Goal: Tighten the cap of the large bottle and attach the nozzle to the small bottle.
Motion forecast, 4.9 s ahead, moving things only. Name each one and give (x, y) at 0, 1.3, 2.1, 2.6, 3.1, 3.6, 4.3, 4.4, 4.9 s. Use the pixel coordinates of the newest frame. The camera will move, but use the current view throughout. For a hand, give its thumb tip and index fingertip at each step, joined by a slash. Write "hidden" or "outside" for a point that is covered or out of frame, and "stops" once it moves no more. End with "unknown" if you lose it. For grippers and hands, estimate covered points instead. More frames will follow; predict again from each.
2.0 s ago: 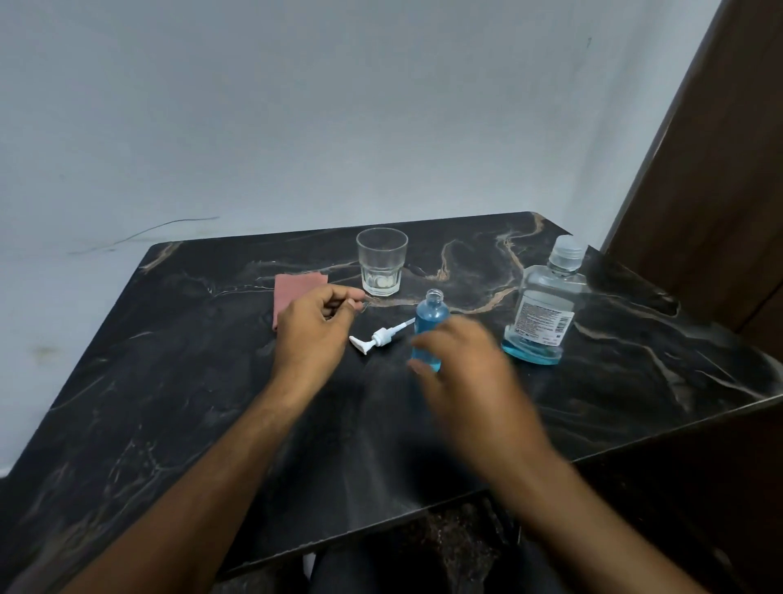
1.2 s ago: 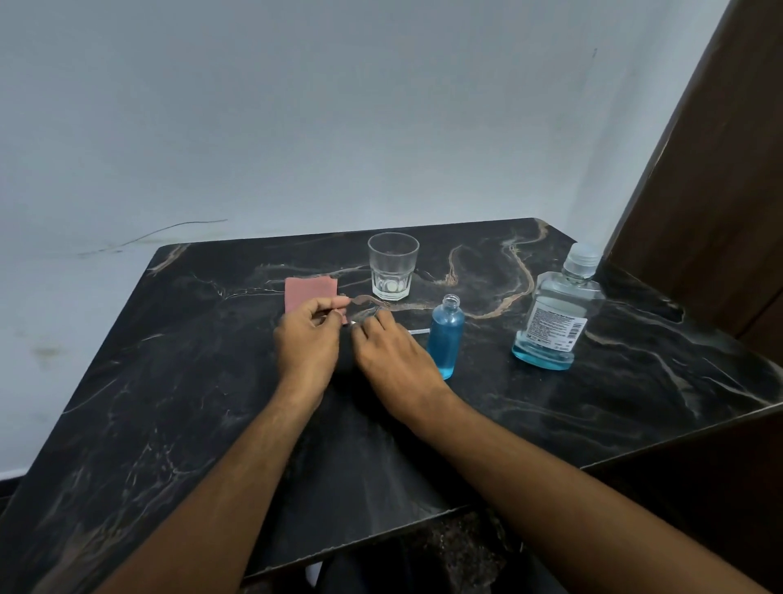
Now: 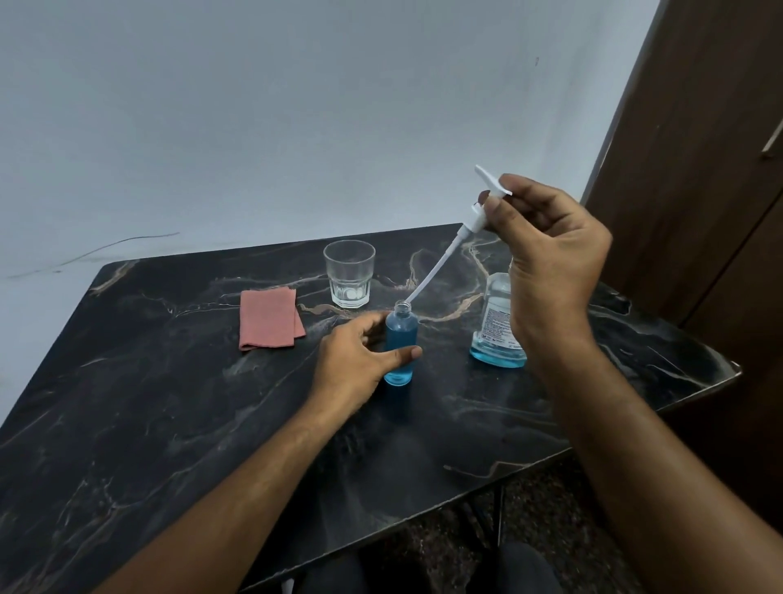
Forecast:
white pump nozzle: (480, 211) (411, 290) (412, 291) (410, 291) (405, 283) (410, 286) (399, 282) stops
left hand: (425, 353)/(405, 317) (422, 356)/(403, 332) (425, 354)/(400, 331) (423, 356)/(400, 334) (424, 353)/(400, 326) (426, 356)/(403, 328) (423, 349)/(398, 324) stops
right hand: (491, 205)/(505, 189) (409, 304)/(407, 288) (377, 312)/(412, 283) (396, 307)/(405, 294) (398, 304)/(403, 280) (390, 305)/(392, 284) (391, 304)/(397, 287) (387, 305)/(394, 283) (392, 306)/(396, 290)

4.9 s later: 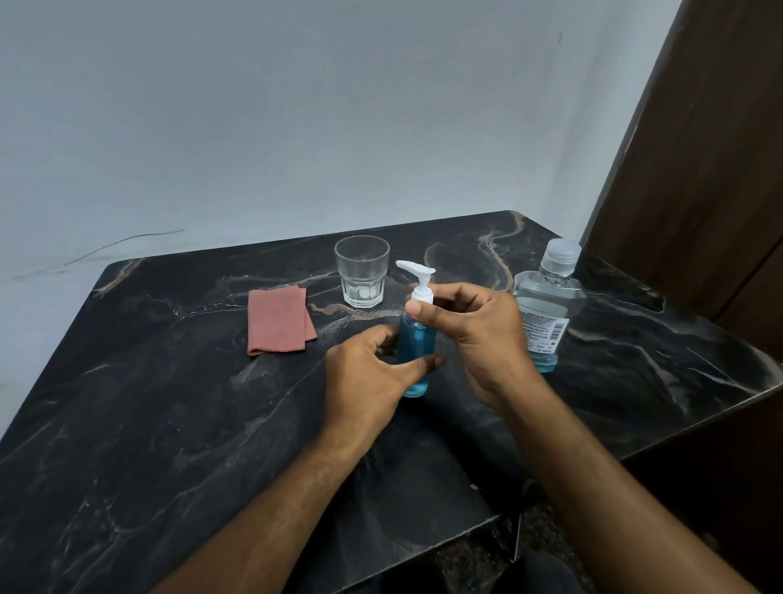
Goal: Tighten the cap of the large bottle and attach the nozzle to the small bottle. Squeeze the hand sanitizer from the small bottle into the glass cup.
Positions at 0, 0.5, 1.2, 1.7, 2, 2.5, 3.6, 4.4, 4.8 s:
white pump nozzle: (422, 284) (417, 283) (415, 283) (422, 288) (450, 275) (458, 290) (431, 289) (458, 283) (421, 312)
small bottle of blue liquid: (416, 350) (415, 348) (413, 350) (412, 348) (445, 345) (457, 364) (422, 346) (462, 351) (447, 357)
clear glass cup: (362, 271) (362, 271) (362, 271) (362, 271) (362, 271) (362, 271) (363, 269) (365, 295) (373, 337)
left hand: (442, 355)/(415, 328) (442, 354)/(416, 326) (442, 352)/(404, 339) (409, 357)/(387, 350) (452, 366)/(426, 334) (394, 302)/(346, 263) (388, 284)/(323, 246) (390, 316)/(355, 274) (390, 382)/(367, 303)
right hand: (412, 310)/(416, 292) (417, 296)/(406, 281) (404, 304)/(406, 287) (383, 346)/(398, 311) (423, 324)/(436, 279) (436, 335)/(488, 252) (400, 328)/(427, 250) (438, 324)/(461, 247) (410, 365)/(408, 276)

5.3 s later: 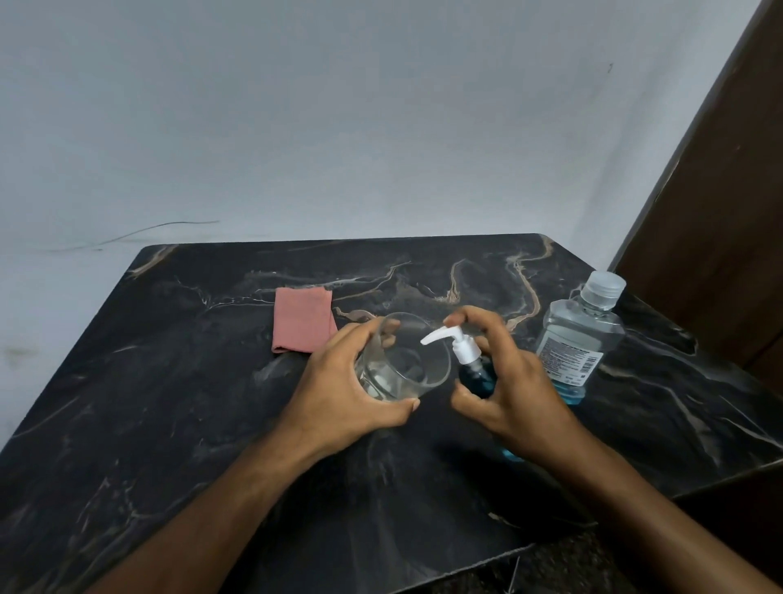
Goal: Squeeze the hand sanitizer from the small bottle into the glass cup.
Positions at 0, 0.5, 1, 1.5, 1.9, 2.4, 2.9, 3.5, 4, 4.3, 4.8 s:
white pump nozzle: (460, 343) (463, 337) (467, 342) (466, 339) (468, 340) (469, 342) (474, 334) (473, 308) (472, 290) (457, 251) (449, 250)
small bottle of blue liquid: (481, 383) (484, 379) (487, 380) (486, 380) (488, 380) (486, 382) (492, 378) (455, 370) (453, 346) (446, 299) (441, 294)
clear glass cup: (404, 359) (404, 359) (404, 358) (403, 357) (402, 356) (402, 356) (401, 354) (381, 293) stops
left hand: (415, 405)/(401, 323) (418, 407)/(402, 322) (417, 403)/(403, 321) (418, 402)/(401, 321) (416, 402)/(399, 320) (417, 401)/(398, 317) (420, 399)/(394, 318) (406, 305)/(366, 271) (403, 303)/(363, 273) (397, 320)/(368, 276) (392, 343)/(348, 283)
right hand: (448, 388)/(446, 318) (450, 386)/(446, 310) (457, 386)/(451, 319) (457, 386)/(447, 314) (459, 387)/(451, 314) (457, 389)/(451, 322) (460, 380)/(463, 302) (434, 343)/(450, 308) (438, 326)/(456, 296) (430, 278)/(447, 270) (434, 288)/(466, 249)

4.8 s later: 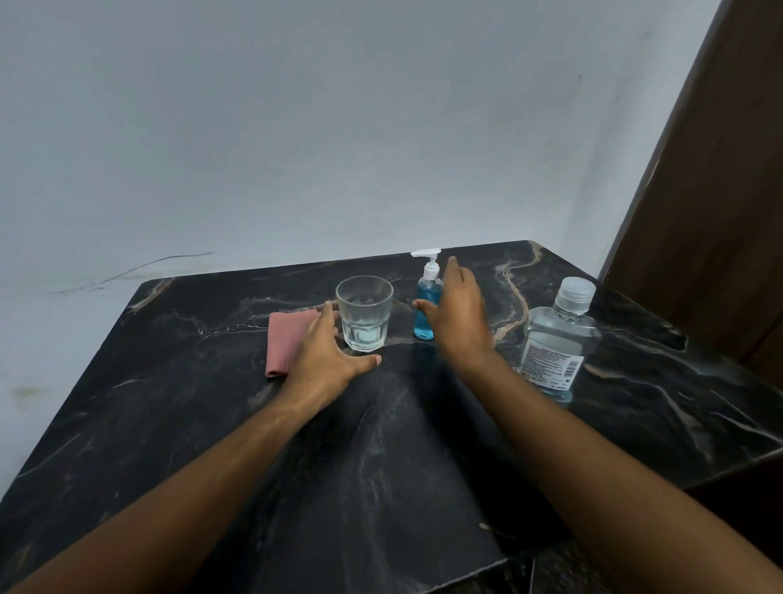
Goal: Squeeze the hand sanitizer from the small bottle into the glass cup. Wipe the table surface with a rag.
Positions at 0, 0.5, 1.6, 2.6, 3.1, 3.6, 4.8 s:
large clear labeled bottle: (558, 344) (558, 344) (482, 283) stops
folded pink rag: (289, 340) (289, 340) (289, 340) (289, 343) (299, 333) (367, 381) (476, 407)
left hand: (382, 359)/(337, 304) (416, 361)/(425, 338) (376, 365)/(386, 345) (270, 362)/(272, 335) (258, 367)/(266, 345) (339, 409)/(338, 372) (449, 395)/(436, 361)
right hand: (420, 303)/(448, 263) (544, 319)/(621, 316) (461, 274)/(507, 242) (303, 373)/(299, 349) (263, 359)/(277, 324) (355, 421)/(341, 378) (462, 447)/(451, 395)

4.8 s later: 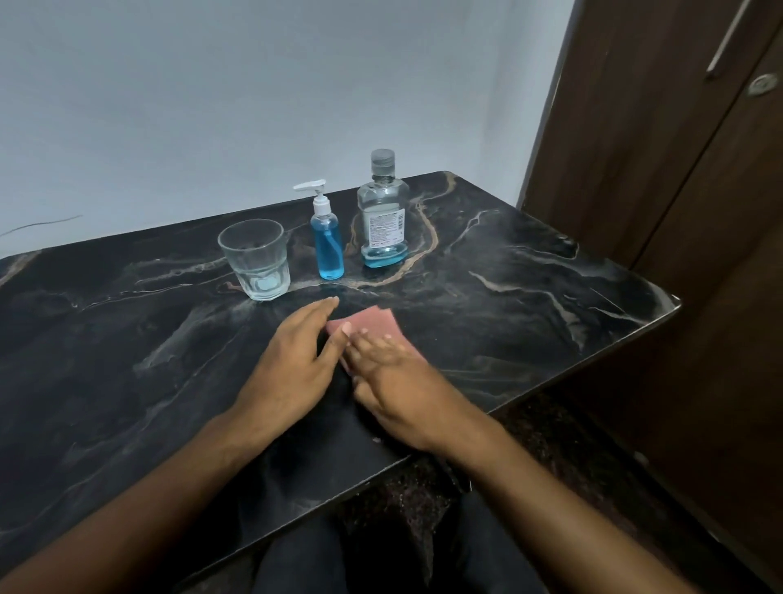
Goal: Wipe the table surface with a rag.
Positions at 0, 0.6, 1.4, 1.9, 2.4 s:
folded pink rag: (373, 334) (417, 337) (354, 319) (310, 329) (223, 349)
left hand: (345, 327)/(334, 297) (397, 335)/(393, 314) (275, 349)/(283, 329) (228, 354)/(233, 322) (195, 340)/(191, 310)
right hand: (362, 374)/(350, 327) (394, 388)/(384, 345) (349, 359)/(342, 319) (314, 373)/(298, 324) (240, 339)/(206, 344)

